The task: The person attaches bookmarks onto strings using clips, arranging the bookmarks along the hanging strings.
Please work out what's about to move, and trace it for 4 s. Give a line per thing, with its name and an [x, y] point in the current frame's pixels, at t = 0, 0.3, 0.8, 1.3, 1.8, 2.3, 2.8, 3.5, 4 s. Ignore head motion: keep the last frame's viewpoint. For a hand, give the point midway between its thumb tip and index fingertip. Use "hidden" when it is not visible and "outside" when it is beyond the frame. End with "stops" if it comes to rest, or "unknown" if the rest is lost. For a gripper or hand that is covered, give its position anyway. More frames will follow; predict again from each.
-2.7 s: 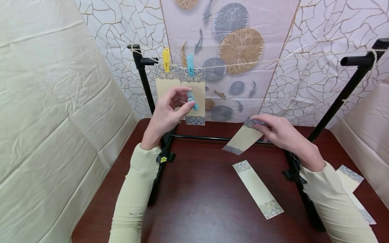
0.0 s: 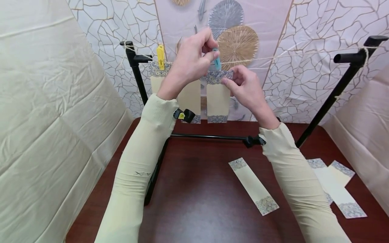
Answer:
left hand: [220, 53] [220, 57] [222, 59] [222, 59] [216, 73] [199, 91] [184, 111] [157, 134] [148, 144]
right hand: [228, 79] [226, 76] [225, 75] [231, 82] [236, 105] [237, 128] [238, 153] [242, 167] [246, 173]

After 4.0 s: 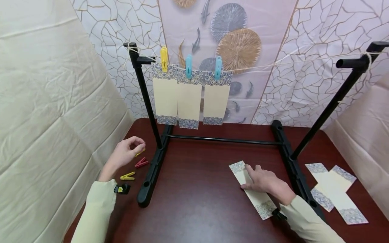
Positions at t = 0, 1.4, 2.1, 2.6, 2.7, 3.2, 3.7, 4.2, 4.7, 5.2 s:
off-white bookmark with patterned ends: [253, 192] [258, 187] [258, 185] [259, 183] [259, 182] [257, 181] [255, 176] [252, 169] [249, 158] [245, 149]
yellow clothespin: [128, 177] [128, 177] [132, 174] [132, 171] [132, 169] [132, 157] [138, 148] [146, 145] [155, 141] [163, 130]
left hand: [149, 145] [141, 170] [141, 174] [140, 171] [140, 169] [140, 156] [145, 147] [154, 141] [164, 137] [170, 125]
right hand: [247, 175] [256, 180] [257, 179] [258, 178] [258, 177] [256, 172] [256, 167] [253, 161] [254, 153] [251, 145]

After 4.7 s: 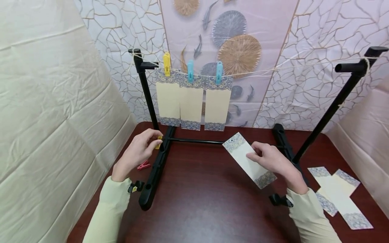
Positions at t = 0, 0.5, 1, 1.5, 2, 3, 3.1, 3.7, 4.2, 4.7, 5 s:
off-white bookmark with patterned ends: [249, 160] [245, 150] [248, 135] [247, 129] [244, 122] [246, 112] [247, 111] [247, 109] [248, 106] [245, 106] [245, 106]
yellow clothespin: [158, 142] [166, 132] [172, 116] [178, 103] [197, 88] [243, 60] [246, 60] [253, 63] [253, 70] [249, 75] [249, 76]
left hand: [167, 139] [172, 128] [178, 112] [182, 100] [201, 86] [250, 52] [253, 50] [259, 53] [259, 60] [255, 65] [255, 67]
right hand: [255, 155] [252, 148] [256, 135] [254, 127] [252, 122] [254, 112] [255, 112] [256, 110] [256, 105] stops

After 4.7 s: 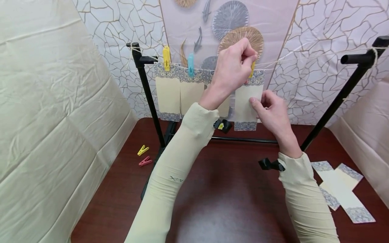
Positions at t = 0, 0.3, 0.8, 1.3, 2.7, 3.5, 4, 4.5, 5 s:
yellow clothespin: [252, 70] [251, 70] [254, 70] [250, 57] [250, 68] stops
left hand: [258, 59] [258, 61] [260, 60] [255, 47] [254, 63] [226, 82] [202, 104] [183, 118] [163, 128]
right hand: [255, 100] [255, 100] [254, 100] [254, 101] [257, 104] [277, 115] [289, 128] [300, 140] [309, 155]

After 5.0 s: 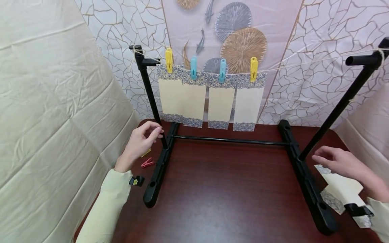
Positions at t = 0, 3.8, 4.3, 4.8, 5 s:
red clothespin: [147, 163] [146, 157] [147, 146] [153, 141] [161, 138]
off-white bookmark with patterned ends: [343, 193] hidden hidden [353, 182] [353, 180]
left hand: [165, 129] [155, 156] [156, 146] [163, 138] [166, 137]

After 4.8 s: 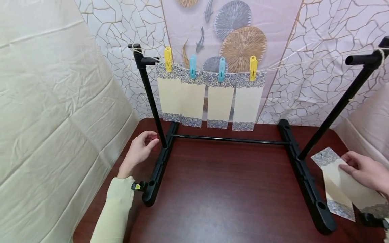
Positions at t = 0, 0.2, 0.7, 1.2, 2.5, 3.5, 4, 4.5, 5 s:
red clothespin: [152, 140] [159, 137] [170, 132] [181, 116] [234, 81] [271, 57] [283, 60] [287, 51] [287, 61]
off-white bookmark with patterned ends: [351, 182] [347, 179] [333, 174] [312, 162] [285, 125] [285, 110] [282, 108] [280, 104] [281, 103]
left hand: [162, 137] [166, 136] [177, 127] [188, 117] [237, 76] [279, 43] [292, 47] [295, 48] [295, 57]
right hand: [342, 163] [339, 161] [323, 154] [307, 145] [287, 111] [294, 97] [292, 94] [292, 92] [294, 90]

